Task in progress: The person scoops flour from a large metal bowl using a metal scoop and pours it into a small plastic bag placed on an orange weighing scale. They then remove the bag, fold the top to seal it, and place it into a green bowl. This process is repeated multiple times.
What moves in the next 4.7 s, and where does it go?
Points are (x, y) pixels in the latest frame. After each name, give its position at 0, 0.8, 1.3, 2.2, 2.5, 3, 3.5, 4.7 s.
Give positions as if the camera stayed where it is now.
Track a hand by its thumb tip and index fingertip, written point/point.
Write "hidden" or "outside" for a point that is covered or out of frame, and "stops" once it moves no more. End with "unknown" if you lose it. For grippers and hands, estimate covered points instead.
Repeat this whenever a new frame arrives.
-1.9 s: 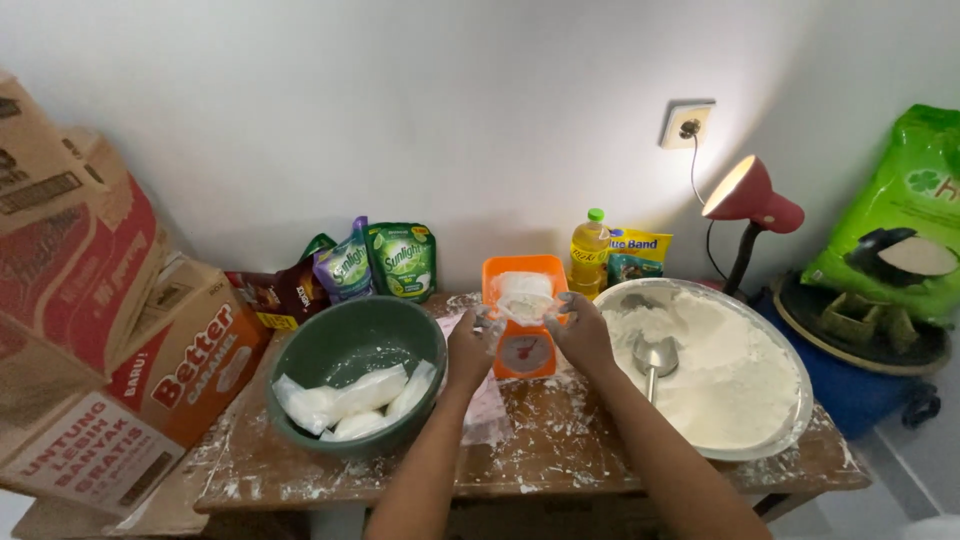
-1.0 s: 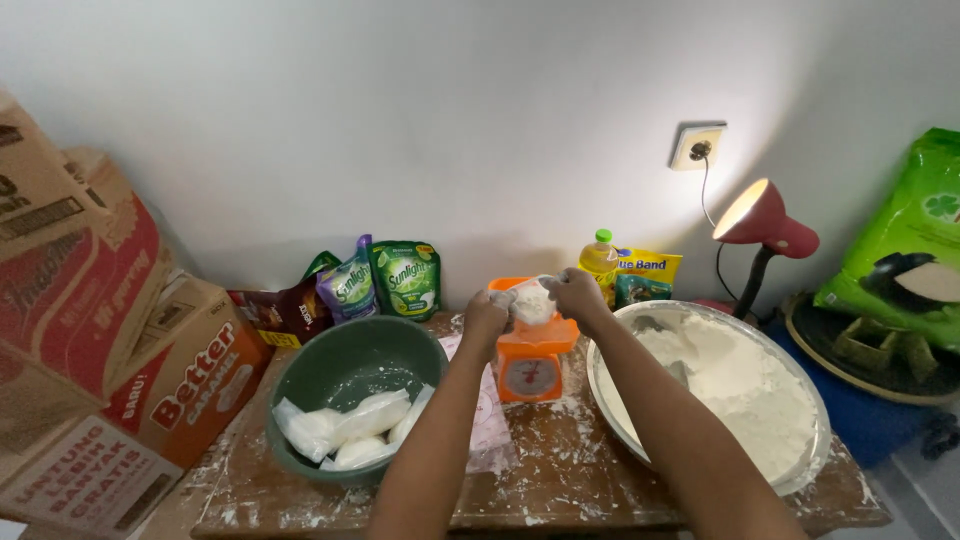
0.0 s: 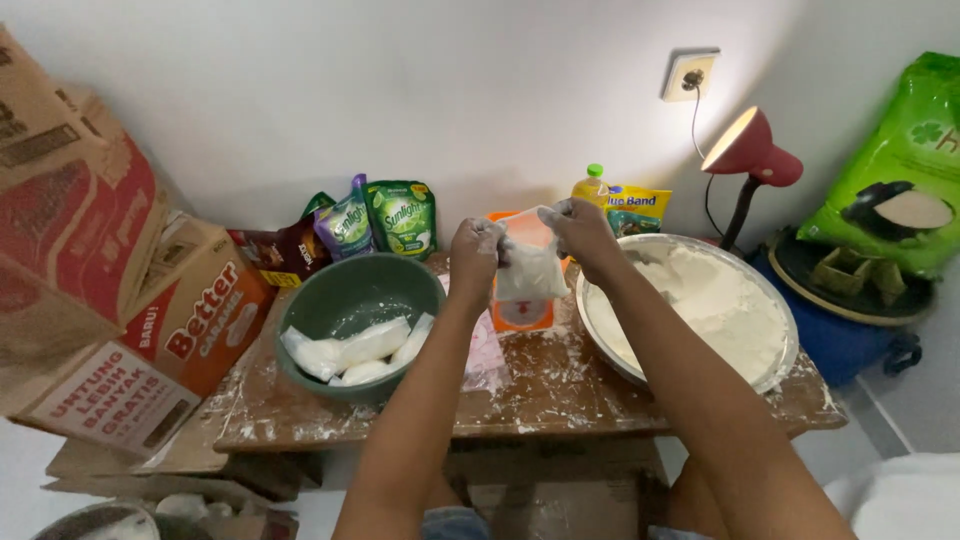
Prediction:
small plastic bag filled with flour: (528, 267) (537, 349) (542, 368) (545, 364) (541, 361) (542, 360) (537, 361) (532, 357)
left hand: (501, 223)/(497, 232) (510, 320)/(508, 321) (511, 353)/(507, 350) (515, 346)/(509, 347) (520, 339)/(518, 338) (512, 338)/(511, 335) (515, 344)/(507, 338) (502, 324)/(500, 325)
right hand: (543, 209)/(550, 217) (552, 313)/(557, 318) (558, 339)/(567, 335) (567, 343)/(578, 337) (560, 346)/(566, 343) (568, 335)/(576, 331) (564, 336)/(575, 327) (564, 320)/(575, 315)

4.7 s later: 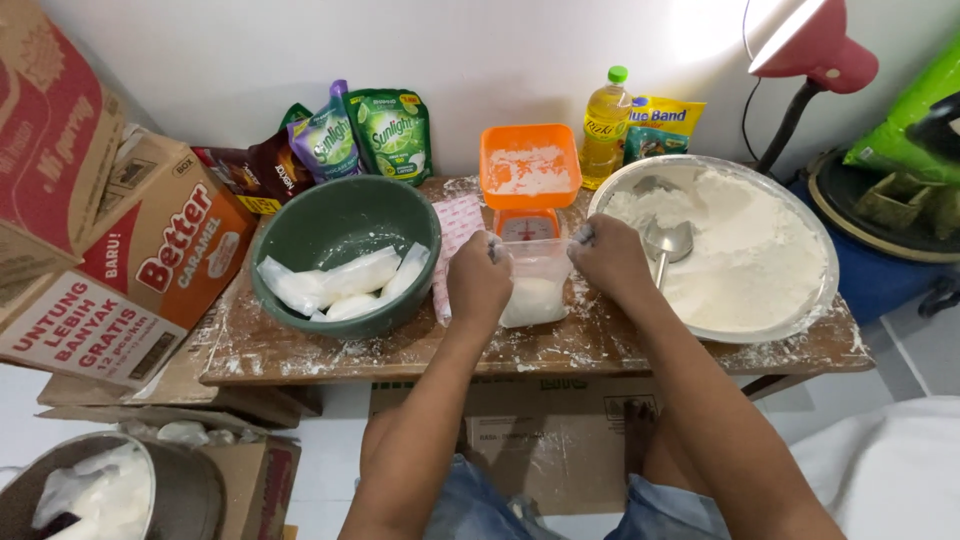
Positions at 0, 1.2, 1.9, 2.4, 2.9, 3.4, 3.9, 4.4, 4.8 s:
left hand: (499, 253)/(497, 254) (508, 265)/(509, 261) (503, 249)/(508, 248) (501, 258)/(508, 252) (516, 268)/(507, 270) (510, 256)/(513, 258) (514, 255)/(500, 235) (525, 271)/(515, 249) (514, 286)/(511, 282)
right hand: (569, 249)/(583, 243) (567, 264)/(569, 260) (573, 255)/(577, 255) (578, 254)/(582, 257) (575, 267)/(581, 267) (576, 259)/(572, 258) (571, 253)/(572, 257) (572, 262)/(570, 263) (571, 283)/(568, 274)

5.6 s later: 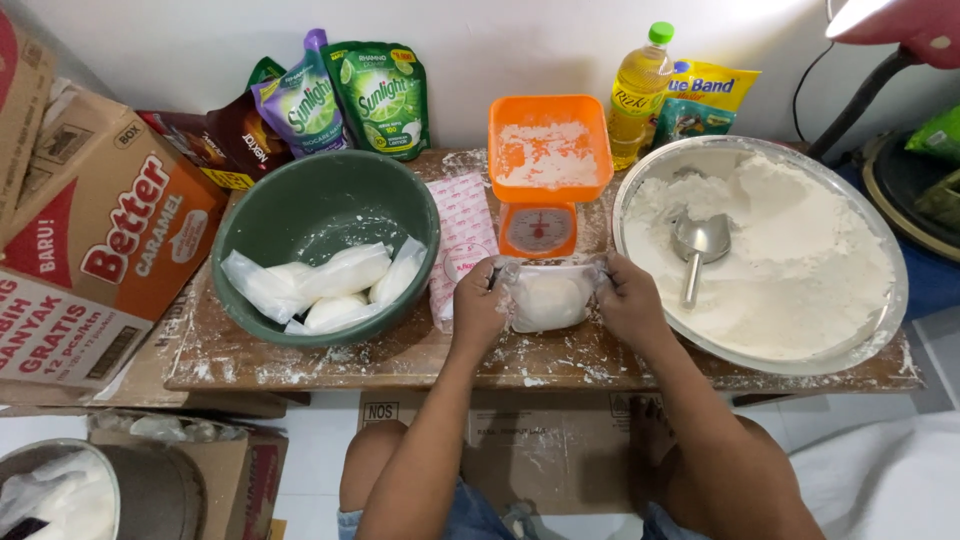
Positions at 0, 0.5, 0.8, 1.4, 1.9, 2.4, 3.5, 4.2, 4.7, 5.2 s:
left hand: (516, 266)/(520, 258) (544, 289)/(537, 259) (539, 290)/(538, 265) (533, 289)/(534, 267) (534, 288)/(536, 269) (559, 292)/(493, 233) (519, 274)/(480, 242) (530, 282)/(528, 260) (509, 270)/(519, 265) (512, 267)/(519, 270)
right hand: (596, 274)/(591, 280) (589, 272)/(588, 271) (583, 303)/(583, 262) (577, 292)/(586, 261) (574, 289)/(583, 258) (571, 288)/(592, 243) (589, 276)/(610, 225) (587, 282)/(598, 287) (587, 272)/(589, 266) (588, 297)/(578, 288)

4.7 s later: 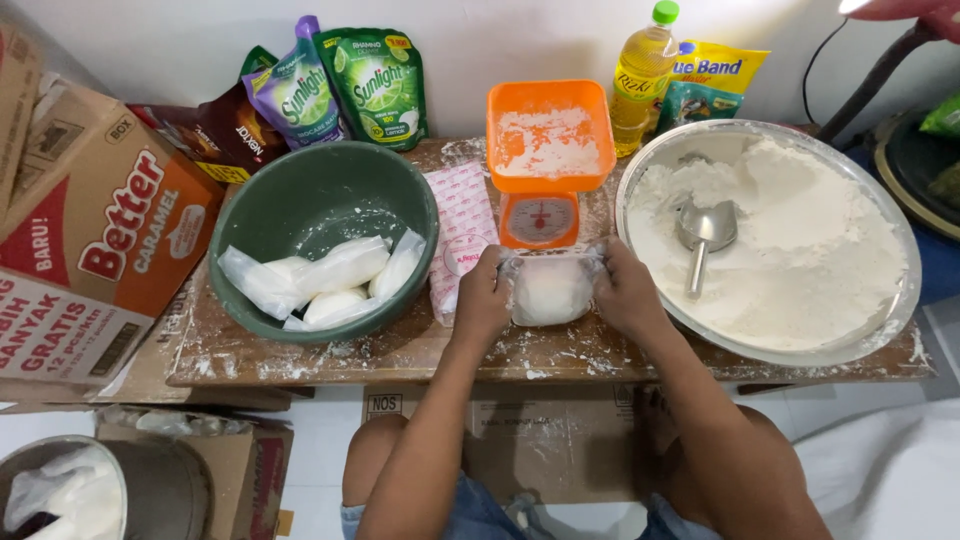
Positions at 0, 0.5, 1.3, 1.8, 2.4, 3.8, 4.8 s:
small plastic bag filled with flour: (550, 289) (547, 296) (554, 298) (549, 301) (543, 268) (356, 209) (291, 235)
left hand: (507, 264)/(517, 259) (511, 261)/(518, 263) (532, 302)/(538, 282) (516, 296)/(529, 287) (496, 240)/(498, 247) (255, 175)/(276, 188) (219, 200)/(236, 221)
right hand: (588, 264)/(589, 259) (588, 290)/(578, 282) (586, 292)/(588, 292) (586, 292)/(580, 290) (581, 241)/(586, 246) (375, 157)/(384, 152) (326, 232)/(322, 224)

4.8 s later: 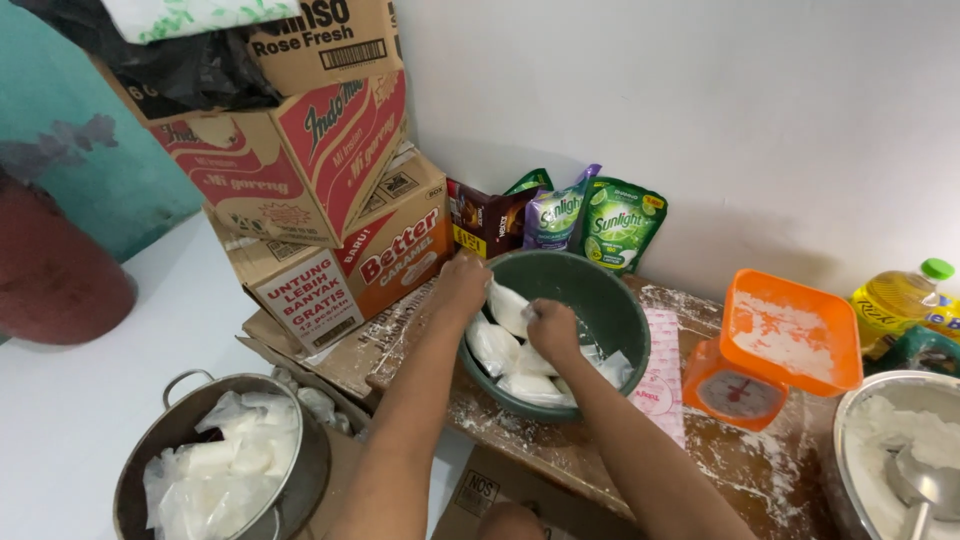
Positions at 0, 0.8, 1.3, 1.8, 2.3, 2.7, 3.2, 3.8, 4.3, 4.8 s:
left hand: (485, 265)/(485, 284) (490, 293)/(487, 296) (491, 292)/(488, 295) (534, 309)/(532, 310) (615, 347)/(612, 344) (655, 400)/(658, 395) (626, 446)/(629, 438) (630, 442)/(630, 437) (636, 452)/(631, 446) (631, 445)/(623, 447)
right hand: (532, 316)/(529, 308) (526, 331)/(523, 323) (523, 329)/(524, 316) (557, 329)/(557, 315) (636, 354)/(637, 347) (670, 400)/(667, 387) (659, 452)/(655, 440) (646, 458)/(645, 437) (649, 460)/(654, 453) (650, 465)/(656, 459)

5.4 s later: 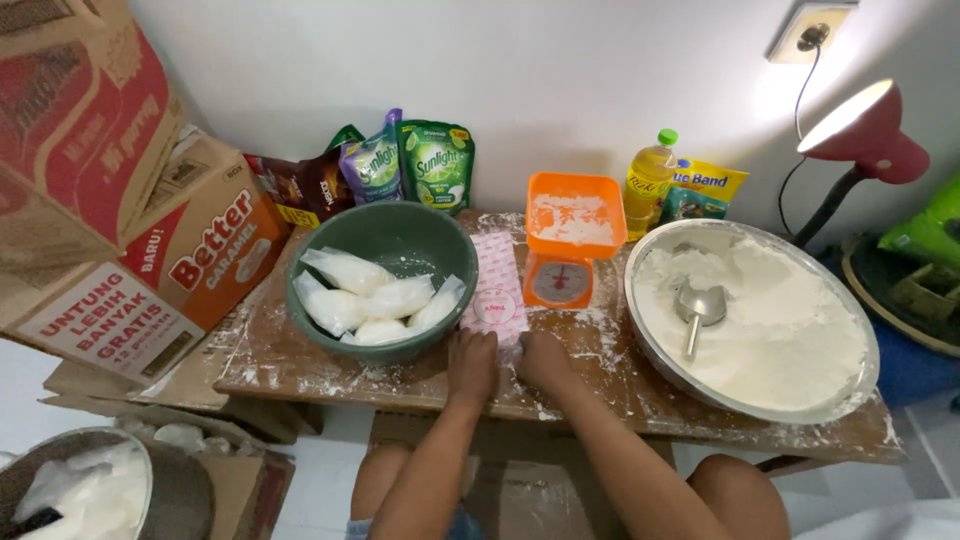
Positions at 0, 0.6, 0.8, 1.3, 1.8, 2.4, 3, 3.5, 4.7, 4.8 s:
empty clear plastic bag: hidden (504, 348) (503, 345) (498, 336) (535, 339) (576, 350) (598, 341) (582, 313) (568, 362) (571, 357)
left hand: (492, 346)/(490, 354) (486, 362)/(482, 360) (485, 361)/(478, 360) (475, 345)/(465, 314) (531, 365)/(522, 316) (590, 385)/(579, 335) (627, 399)/(602, 324) (585, 386)/(590, 346) (552, 347)/(544, 340) (549, 350)/(547, 340)
right hand: (515, 362)/(521, 356) (525, 357)/(524, 340) (519, 356)/(517, 337) (517, 335)/(516, 324) (536, 348)/(542, 344) (587, 367)/(593, 369) (614, 352)/(613, 346) (595, 365)/(592, 358) (567, 377)/(569, 355) (578, 363)/(577, 353)

